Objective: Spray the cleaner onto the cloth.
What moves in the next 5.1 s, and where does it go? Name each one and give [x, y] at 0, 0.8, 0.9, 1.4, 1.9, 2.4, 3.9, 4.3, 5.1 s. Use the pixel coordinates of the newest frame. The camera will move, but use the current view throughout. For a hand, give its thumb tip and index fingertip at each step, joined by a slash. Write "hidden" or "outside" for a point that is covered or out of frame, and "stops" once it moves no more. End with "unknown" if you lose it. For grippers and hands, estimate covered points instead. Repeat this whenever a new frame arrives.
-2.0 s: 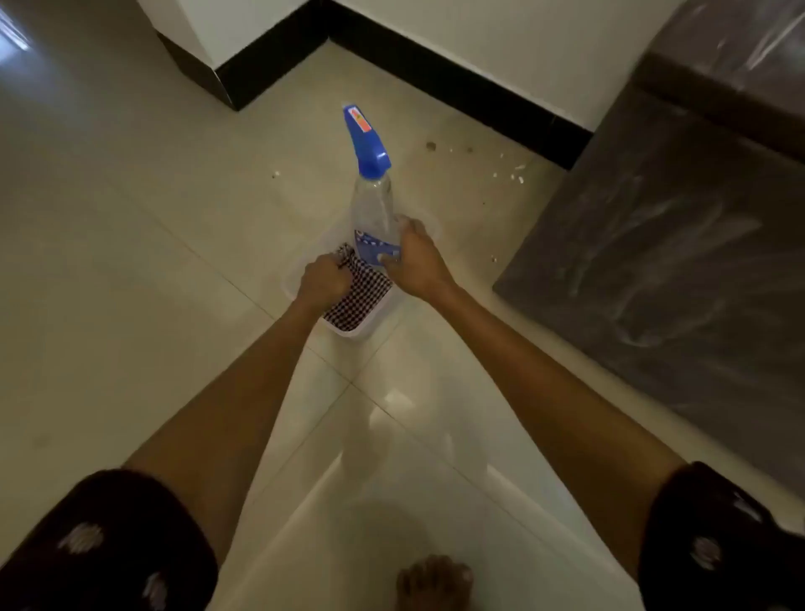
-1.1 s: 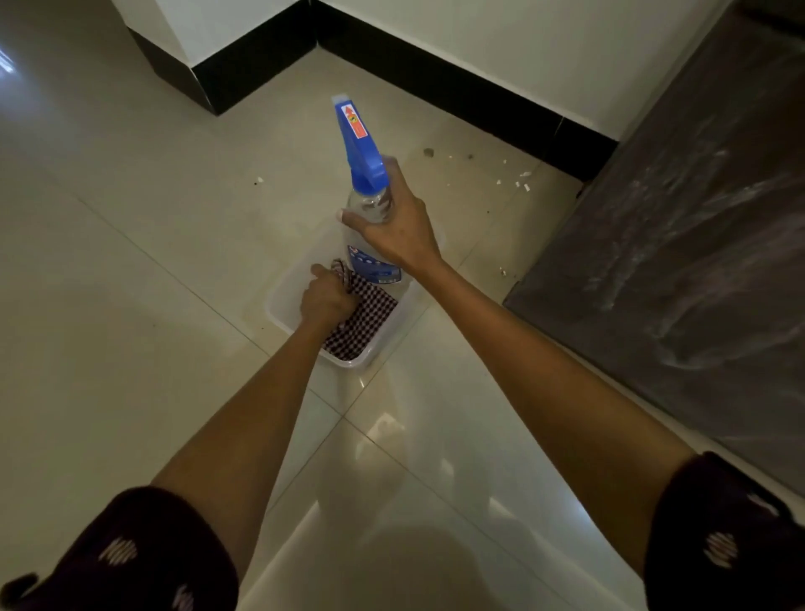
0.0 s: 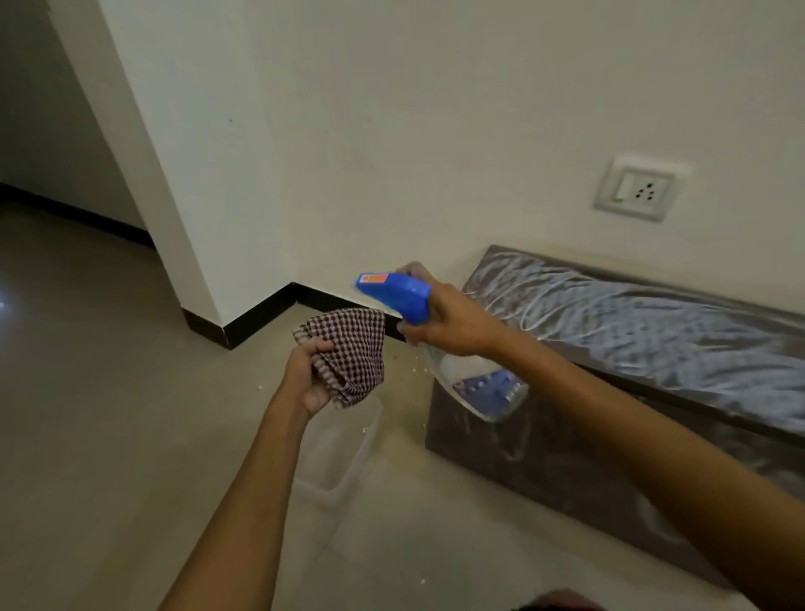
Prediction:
clear spray bottle with blue nozzle: [455, 353] [652, 487] [657, 484] [644, 464] [670, 484] [686, 494] [699, 485] [712, 500] [696, 471]
maroon and white checkered cloth: [348, 352] [482, 337] [485, 335] [490, 342] [489, 328] [491, 328] [486, 317] [498, 333] [504, 329]
left hand: [335, 349]/[355, 338] [463, 320]/[486, 318] [466, 316]/[489, 315] [463, 317]/[486, 318] [463, 307]/[489, 307] [459, 301]/[492, 303] [439, 292]/[476, 291] [463, 295]/[502, 302] [465, 291]/[503, 296]
right hand: [399, 327]/[390, 289] [521, 367]/[539, 347] [524, 366]/[544, 355] [540, 347]/[563, 347] [541, 364]/[564, 370] [541, 364]/[558, 365] [588, 343]/[606, 356] [555, 358]/[575, 361] [596, 329]/[616, 347]

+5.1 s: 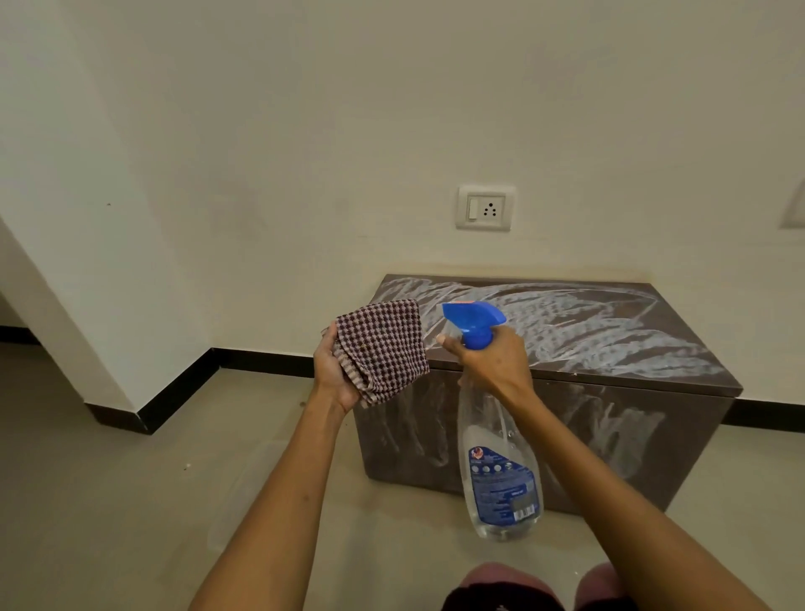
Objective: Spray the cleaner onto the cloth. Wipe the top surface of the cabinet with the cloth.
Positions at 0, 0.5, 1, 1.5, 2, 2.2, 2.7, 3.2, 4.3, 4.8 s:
clear spray bottle with blue nozzle: [492, 426] [500, 433] [473, 431] [284, 410] [270, 445] [272, 456] [268, 449] stops
maroon and white checkered cloth: [381, 349] [374, 342] [347, 351] [199, 436] [192, 469] [200, 472] [212, 435] [391, 307] [410, 317] [388, 320]
left hand: [340, 324]/[375, 321] [330, 321]/[366, 319] [317, 338]/[339, 337] [164, 433]/[187, 427] [160, 469]/[186, 455] [168, 470]/[192, 458] [172, 433]/[196, 419] [367, 289]/[385, 294] [341, 341]/[358, 344] [342, 342]/[358, 340]
right hand: [441, 332]/[461, 343] [432, 351]/[452, 351] [414, 354]/[434, 353] [244, 382]/[261, 367] [244, 427]/[257, 413] [241, 441]/[255, 425] [275, 412]/[259, 448] [401, 304]/[400, 299] [378, 332]/[376, 316] [357, 337]/[350, 320]

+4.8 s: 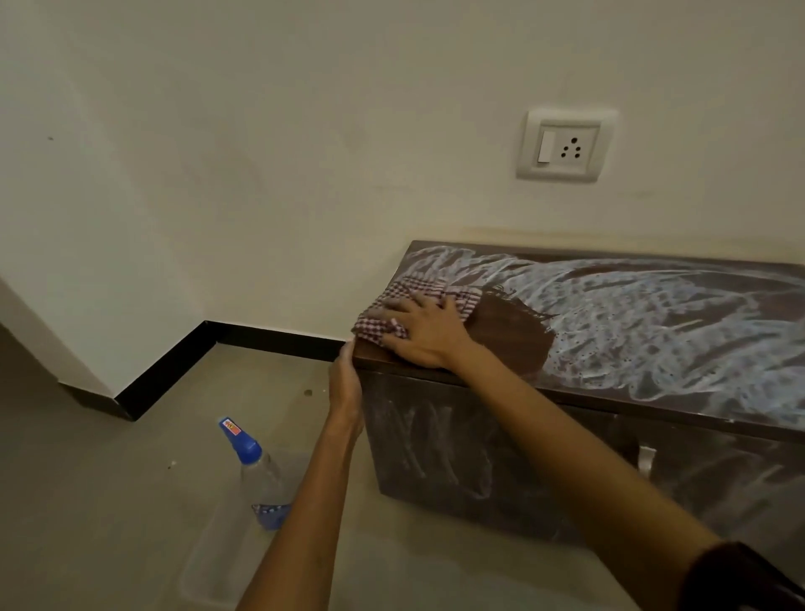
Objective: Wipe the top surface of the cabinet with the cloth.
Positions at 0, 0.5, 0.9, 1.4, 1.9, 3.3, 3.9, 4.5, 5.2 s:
maroon and white checkered cloth: [418, 310] [455, 289] [470, 270] [426, 273] [435, 260] [491, 268] [511, 301] [618, 345] [638, 362]
left hand: [351, 339]/[374, 335] [372, 307]/[384, 296] [379, 296]/[381, 281] [361, 286]/[380, 302] [392, 283]/[395, 283] [396, 289]/[393, 284] [418, 301]/[426, 285] [480, 326]/[491, 322] [492, 320]/[491, 320]
right hand: [373, 335]/[363, 308] [406, 309]/[407, 281] [422, 284]/[426, 262] [392, 304]/[378, 280] [385, 269]/[395, 256] [449, 259]/[463, 264] [466, 305]/[470, 280] [566, 347]/[563, 314] [569, 357]/[566, 323]

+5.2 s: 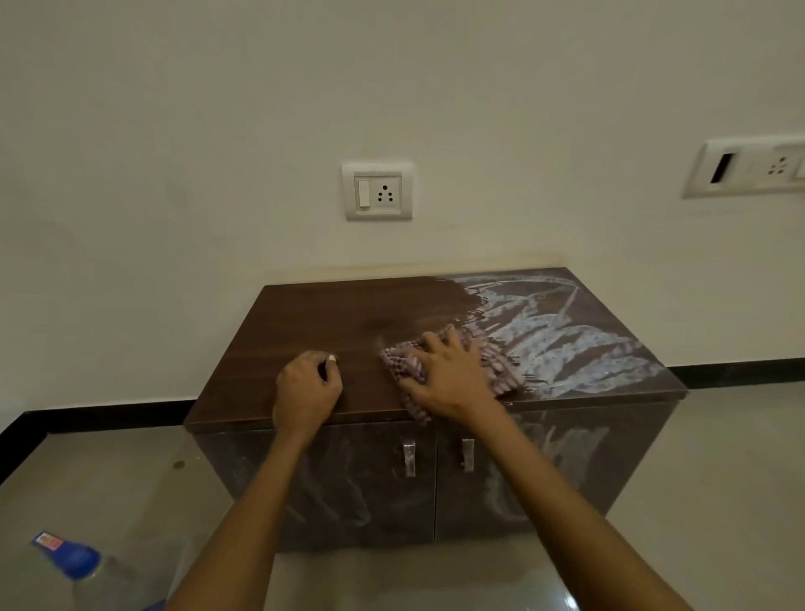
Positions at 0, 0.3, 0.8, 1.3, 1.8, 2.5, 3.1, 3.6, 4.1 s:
maroon and white checkered cloth: [450, 369] [494, 381] [565, 365] [622, 370] [587, 380] [617, 374] [596, 350] [587, 314] [571, 293]
left hand: [328, 356]/[331, 355] [337, 367]/[342, 353] [433, 361]/[438, 347] [432, 362]/[434, 345] [421, 364]/[433, 346] [423, 357]/[438, 345] [449, 341]/[462, 335] [434, 311]/[439, 315] [432, 314]/[437, 307]
right hand: [397, 376]/[395, 346] [453, 396]/[443, 358] [513, 369]/[513, 338] [566, 365]/[573, 338] [530, 405]/[536, 375] [559, 385]/[563, 363] [534, 338]/[541, 312] [539, 302]/[559, 284] [525, 287]/[546, 272]

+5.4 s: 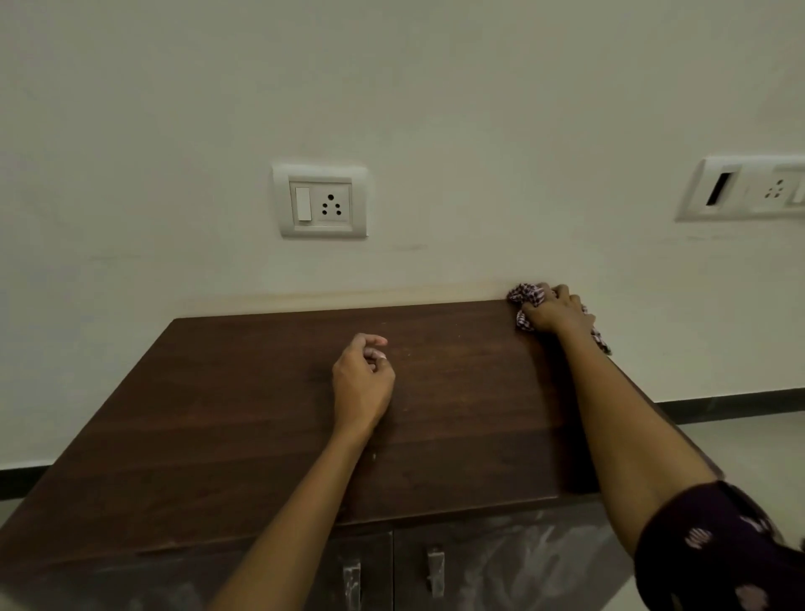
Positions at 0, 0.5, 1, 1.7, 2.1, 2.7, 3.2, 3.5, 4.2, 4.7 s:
maroon and white checkered cloth: [553, 315] [622, 411] [382, 444] [424, 463] [277, 466] [188, 504] [121, 497] [343, 489] [483, 472] [695, 466]
left hand: [378, 353]/[385, 338] [375, 364]/[383, 350] [295, 416]/[310, 403] [205, 439]/[224, 423] [148, 428]/[177, 413] outside/[46, 442] [0, 488]/[39, 468] [87, 517]/[93, 477] [330, 488]/[337, 450] [442, 485]/[441, 450]
right hand: [524, 304]/[541, 286] [554, 392]/[575, 361] [327, 443]/[324, 412] [380, 482]/[359, 446] [209, 516]/[191, 469] [124, 584]/[78, 530] [61, 594]/outside [326, 560]/[254, 515] [456, 543]/[410, 479] [678, 510]/[649, 453]

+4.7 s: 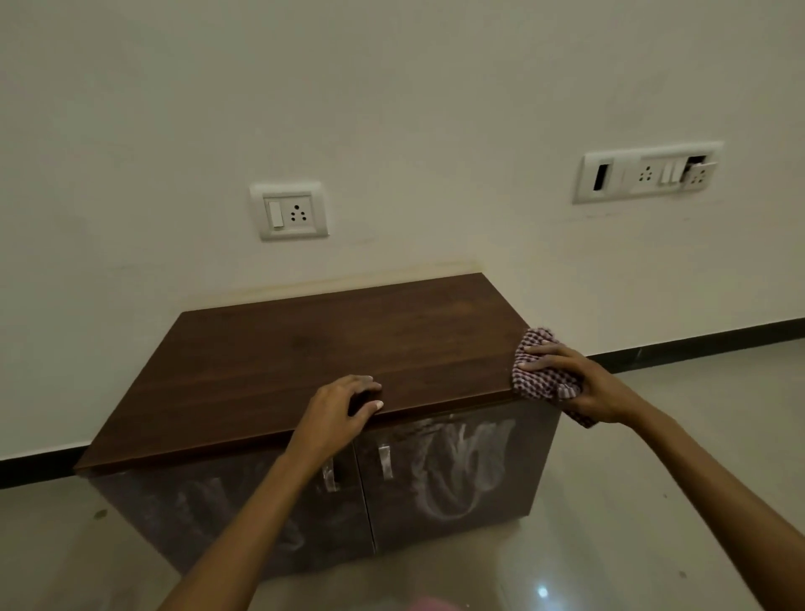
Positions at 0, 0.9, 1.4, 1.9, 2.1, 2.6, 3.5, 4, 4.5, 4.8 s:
maroon and white checkered cloth: [551, 373] [449, 335] [344, 330] [339, 317] [356, 304] [467, 287] [476, 357] [444, 391] [469, 393] [462, 390]
left hand: [381, 398]/[382, 378] [325, 370]/[329, 355] [306, 355]/[308, 338] [307, 306]/[314, 311] [335, 302]/[337, 289] [446, 288]/[441, 276] [452, 376]/[447, 361] [374, 383]/[379, 367] [383, 414]/[390, 383] [369, 406]/[387, 385]
right hand: [543, 404]/[521, 367] [418, 346]/[413, 322] [308, 358]/[301, 330] [311, 330]/[310, 310] [332, 318]/[333, 299] [442, 298]/[448, 280] [446, 368]/[437, 346] [431, 421]/[409, 384] [457, 425]/[437, 387] [429, 425]/[425, 383]

